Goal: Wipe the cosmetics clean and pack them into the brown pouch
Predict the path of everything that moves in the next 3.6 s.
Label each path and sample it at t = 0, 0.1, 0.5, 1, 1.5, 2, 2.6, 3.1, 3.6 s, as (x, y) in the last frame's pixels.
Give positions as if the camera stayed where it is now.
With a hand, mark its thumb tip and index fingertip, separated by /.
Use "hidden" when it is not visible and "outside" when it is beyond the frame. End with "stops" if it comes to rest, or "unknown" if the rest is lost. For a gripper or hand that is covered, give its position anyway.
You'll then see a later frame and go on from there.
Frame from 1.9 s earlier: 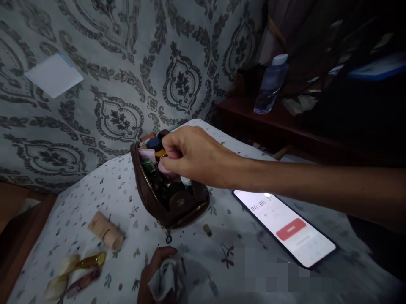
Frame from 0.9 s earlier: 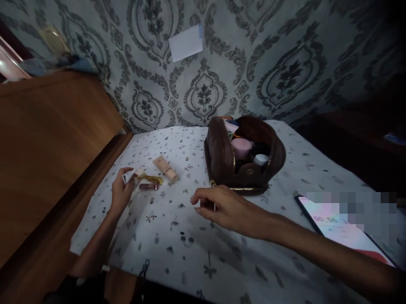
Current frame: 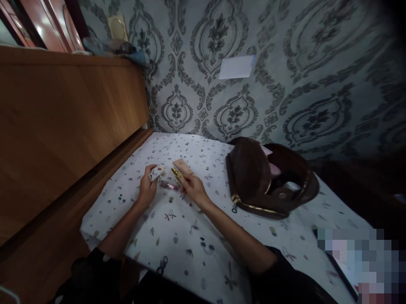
white wiping cloth: (155, 173) (156, 172) (186, 184) (190, 199) (198, 202) (200, 208) (194, 214) (197, 219) (216, 218)
small gold bottle: (178, 175) (178, 180) (194, 203) (196, 204) (199, 192) (200, 201) (201, 215) (207, 212) (370, 176)
left hand: (160, 172)/(159, 166) (160, 170)/(160, 165) (189, 186)/(190, 188) (191, 181)/(196, 190) (206, 203)/(205, 199) (207, 209)/(200, 212) (206, 198)/(204, 209) (210, 200)/(204, 220) (225, 199)/(213, 214)
right hand: (180, 178)/(177, 180) (180, 181)/(176, 184) (192, 206)/(188, 198) (197, 208)/(192, 200) (209, 205)/(200, 196) (211, 203)/(209, 207) (213, 204)/(205, 202) (220, 206)/(218, 197) outside

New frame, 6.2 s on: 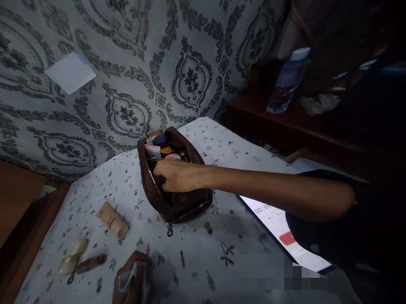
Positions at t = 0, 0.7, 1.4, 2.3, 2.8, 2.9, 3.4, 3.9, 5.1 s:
white wiping cloth: hidden (95, 280) (90, 261) (71, 286) (84, 290) (83, 292) (62, 297) outside (100, 285)
pink lip gloss tube: (91, 263) hidden hidden (77, 298) (86, 266) (84, 266) (77, 295) (80, 301) (95, 275)
right hand: (168, 185)/(163, 188) (144, 187)/(170, 195) (101, 270)/(96, 259) outside/(88, 292) (76, 292)/(93, 272) (75, 292)/(92, 272) outside/(85, 294) outside/(86, 296) (82, 284)/(92, 268)

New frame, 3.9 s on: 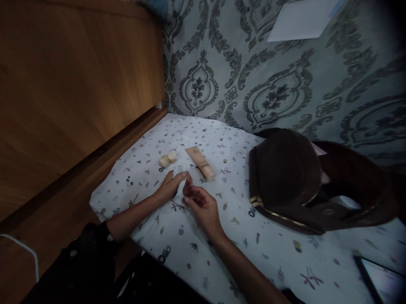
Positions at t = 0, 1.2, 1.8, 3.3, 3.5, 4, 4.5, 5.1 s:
white wiping cloth: (180, 192) (192, 193) (182, 181) (195, 187) (182, 179) (179, 178) (192, 186) (197, 199)
pink lip gloss tube: (188, 191) (198, 187) (198, 184) (199, 190) (193, 187) (196, 185) (198, 192) (234, 189)
left hand: (188, 172)/(190, 185) (196, 194)/(196, 187) (191, 173)/(192, 176) (199, 186)/(201, 181) (187, 171)/(188, 171) (182, 168)/(183, 164) (195, 182)/(197, 181) (206, 188)/(201, 181)
right hand: (183, 197)/(187, 192) (202, 186)/(199, 182) (207, 184)/(203, 180) (193, 192)/(196, 188) (194, 192)/(196, 185) (196, 189)/(200, 185) (195, 194)/(197, 190) (225, 191)/(222, 187)

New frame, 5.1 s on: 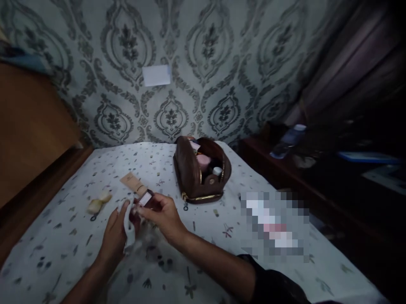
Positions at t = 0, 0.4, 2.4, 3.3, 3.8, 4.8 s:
white wiping cloth: (129, 228) (174, 205) (191, 219) (194, 216) (194, 216) (185, 212)
pink lip gloss tube: (142, 203) (219, 170) (210, 166) hidden hidden hidden
left hand: (133, 212)/(131, 207) (179, 188)/(176, 194) (195, 221)/(194, 214) (197, 216)/(196, 211) (197, 216)/(197, 212) (184, 215)/(187, 207)
right hand: (134, 210)/(139, 205) (215, 173)/(213, 171) (208, 171)/(208, 168) (214, 170)/(213, 176) unknown

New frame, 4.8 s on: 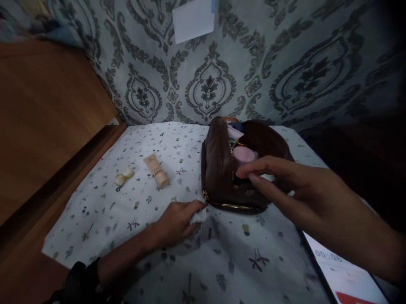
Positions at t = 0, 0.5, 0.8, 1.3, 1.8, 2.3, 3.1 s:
white wiping cloth: (200, 216) (130, 174) (136, 182) (148, 199) (152, 199) (153, 190) (148, 217)
small yellow jar: (128, 174) (139, 181) (146, 185) (160, 194) (168, 198) (170, 196) (162, 213)
left hand: (197, 219)/(204, 211) (130, 175)/(132, 167) (128, 177)/(128, 170) (153, 201)/(155, 189) (160, 208)/(161, 190) (150, 192)/(154, 187) (157, 192)/(172, 197)
right hand: (248, 176)/(239, 175) (184, 214)/(179, 216) (162, 218)/(156, 219) (154, 203)/(150, 204) (159, 205)/(161, 199) (160, 206)/(166, 194) (148, 232)/(155, 210)

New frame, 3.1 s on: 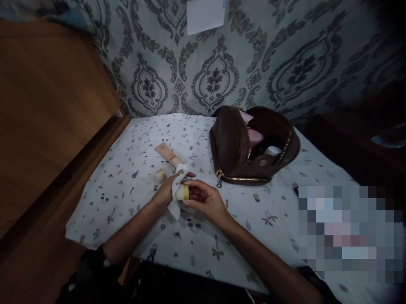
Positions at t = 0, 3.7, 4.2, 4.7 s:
small yellow jar: (183, 193) hidden hidden (265, 144)
right hand: (182, 203)/(183, 185) (257, 148)/(247, 145) (254, 149)/(246, 146) (276, 128)/(269, 131)

